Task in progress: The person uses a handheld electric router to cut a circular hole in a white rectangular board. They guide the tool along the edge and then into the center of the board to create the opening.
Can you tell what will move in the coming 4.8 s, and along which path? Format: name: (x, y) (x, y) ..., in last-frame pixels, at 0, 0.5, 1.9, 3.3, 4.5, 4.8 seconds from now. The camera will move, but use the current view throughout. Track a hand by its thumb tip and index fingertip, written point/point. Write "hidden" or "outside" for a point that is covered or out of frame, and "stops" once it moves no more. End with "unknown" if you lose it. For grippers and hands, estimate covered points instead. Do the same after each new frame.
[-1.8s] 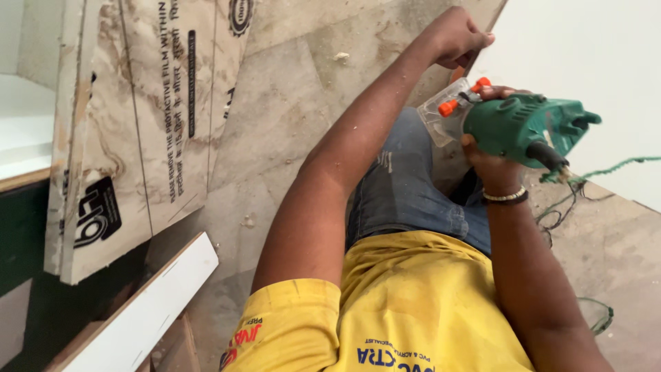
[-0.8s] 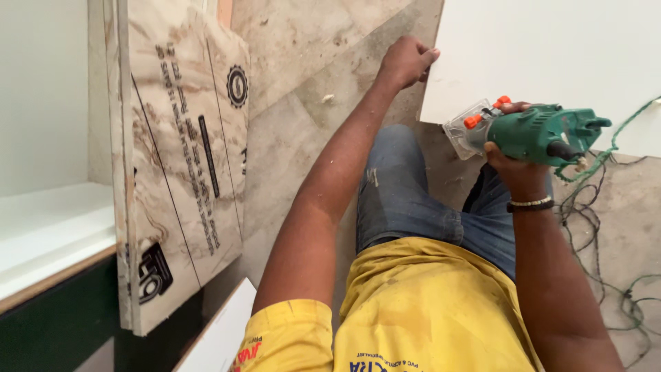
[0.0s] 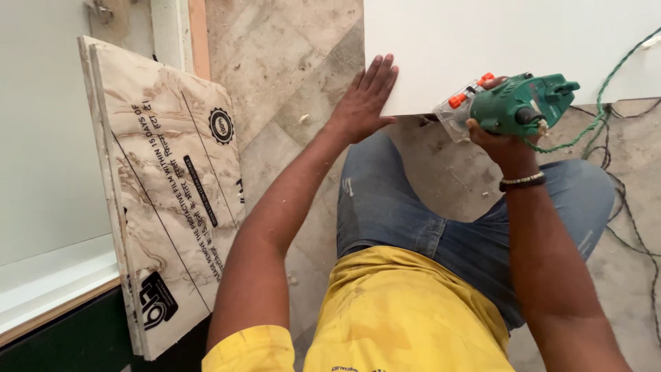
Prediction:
green handheld electric router: (508, 107) (534, 103) (369, 111) (513, 110) (578, 123) (602, 127)
left hand: (397, 123)/(394, 67) (381, 117)/(382, 75) (381, 77)/(372, 80) (433, 118)/(399, 67) (428, 145)/(413, 77) (428, 146)/(415, 77)
right hand: (467, 125)/(497, 87) (489, 117)/(522, 82) (341, 129)/(361, 94) (493, 136)/(534, 108) (535, 133)/(568, 110) (554, 131)/(594, 111)

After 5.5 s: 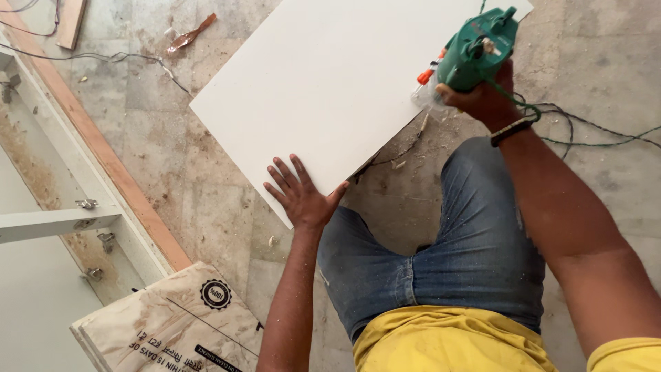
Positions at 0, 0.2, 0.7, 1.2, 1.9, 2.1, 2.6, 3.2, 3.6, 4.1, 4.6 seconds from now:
green handheld electric router: (471, 57) (481, 53) (531, 37) (658, 67) outside outside (644, 67) (534, 59) (593, 56) (492, 60) (463, 70)
white rectangular board: (341, 70) (341, 70) (348, 78) (358, 83) (330, 109) (317, 94) stops
left hand: (347, 185)/(291, 155) (349, 185)/(292, 155) (348, 187)/(293, 156) (319, 180)/(295, 153) (277, 215)/(260, 189) (344, 186)/(305, 153) (415, 146)/(433, 154) (380, 144)/(392, 140) (362, 188)/(348, 184) (330, 166)/(316, 117) (335, 161)/(315, 117)
right hand: (438, 90)/(453, 52) (445, 86)/(465, 49) (506, 48)/(523, 22) (625, 95)/(655, 51) (646, 90)/outside (648, 91)/outside outside (490, 82)/(521, 38) (583, 71)/(618, 14) (460, 82)/(486, 39) (436, 94)/(451, 58)

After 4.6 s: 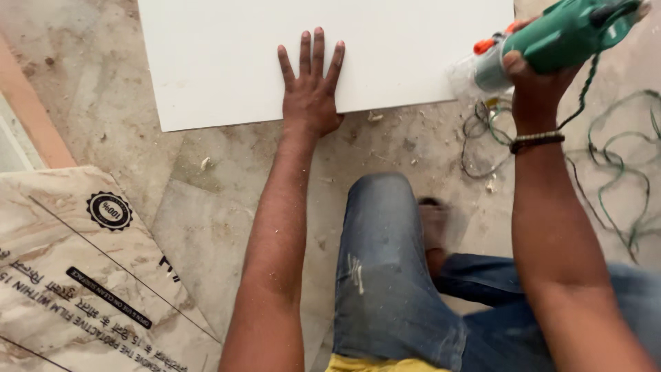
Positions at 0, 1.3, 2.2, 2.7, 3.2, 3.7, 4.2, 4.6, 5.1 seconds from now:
green handheld electric router: (547, 45) (528, 71) (524, 64) (522, 52) (529, 42) (543, 26) (522, 36) (523, 31) (531, 54)
left hand: (335, 108)/(340, 41) (345, 127)/(335, 57) (341, 126)/(342, 59) (367, 83)/(320, 29) (375, 76)/(322, 14) (376, 68)/(320, 7) (373, 60)/(317, 4) stops
right hand: (509, 62)/(534, 29) (488, 88)/(508, 55) (483, 75)/(520, 42) (486, 62)/(531, 30) (485, 60)/(532, 27) (490, 36)/(554, 18) (489, 53)/(520, 19) (488, 44)/(524, 11) (482, 81)/(507, 39)

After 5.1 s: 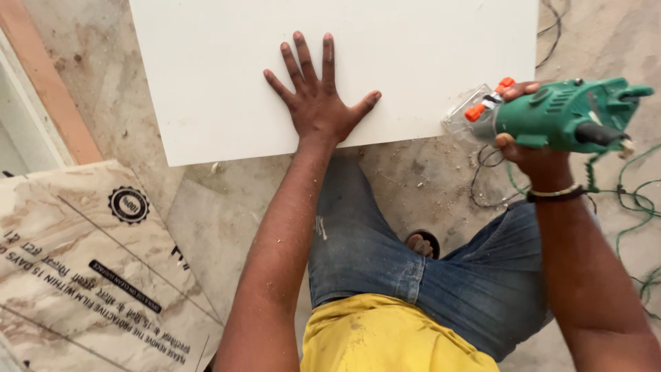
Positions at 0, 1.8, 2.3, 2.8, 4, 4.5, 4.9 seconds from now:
green handheld electric router: (549, 116) (466, 102) (463, 117) (530, 138) (499, 157) (497, 130) (497, 142)
right hand: (494, 135)/(525, 95) (463, 123)/(481, 77) (467, 142)/(486, 102) (483, 140)/(517, 109) (454, 159)/(498, 131) (456, 134)/(493, 106) (456, 145)/(493, 118)

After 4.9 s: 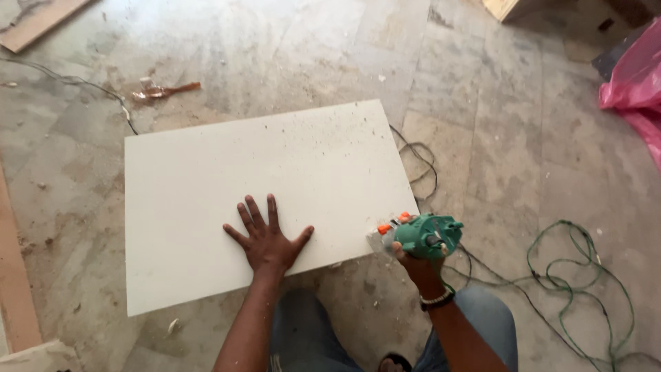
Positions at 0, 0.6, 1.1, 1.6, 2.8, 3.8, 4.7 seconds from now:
green handheld electric router: (419, 237) (427, 226) (424, 229) (423, 227) (426, 233) (443, 223) (489, 204)
left hand: (312, 234)/(267, 197) (314, 233)/(268, 200) (315, 235)/(270, 202) (314, 235)/(270, 202) (311, 231)/(268, 199) (309, 220)/(266, 189) (309, 216)/(267, 185)
right hand: (392, 244)/(411, 220) (403, 236)/(415, 213) (401, 239)/(415, 216) (399, 237)/(412, 214) (397, 243)/(413, 218) (415, 228)/(431, 202) (501, 205)/(488, 187)

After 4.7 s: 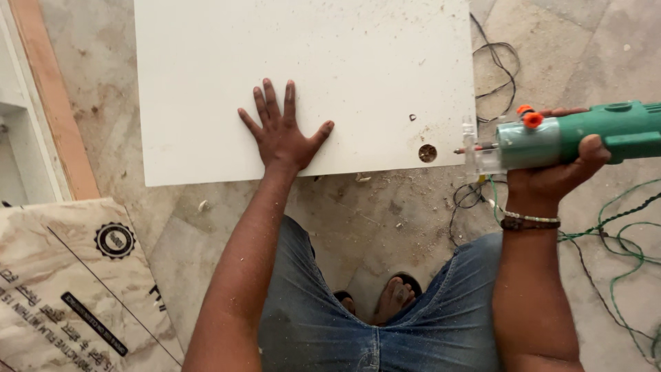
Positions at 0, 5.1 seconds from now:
green handheld electric router: (573, 138) (446, 125)
left hand: (332, 125)/(288, 81) (327, 102)/(305, 112)
right hand: (592, 141)/(581, 114) (447, 146)/(466, 110)

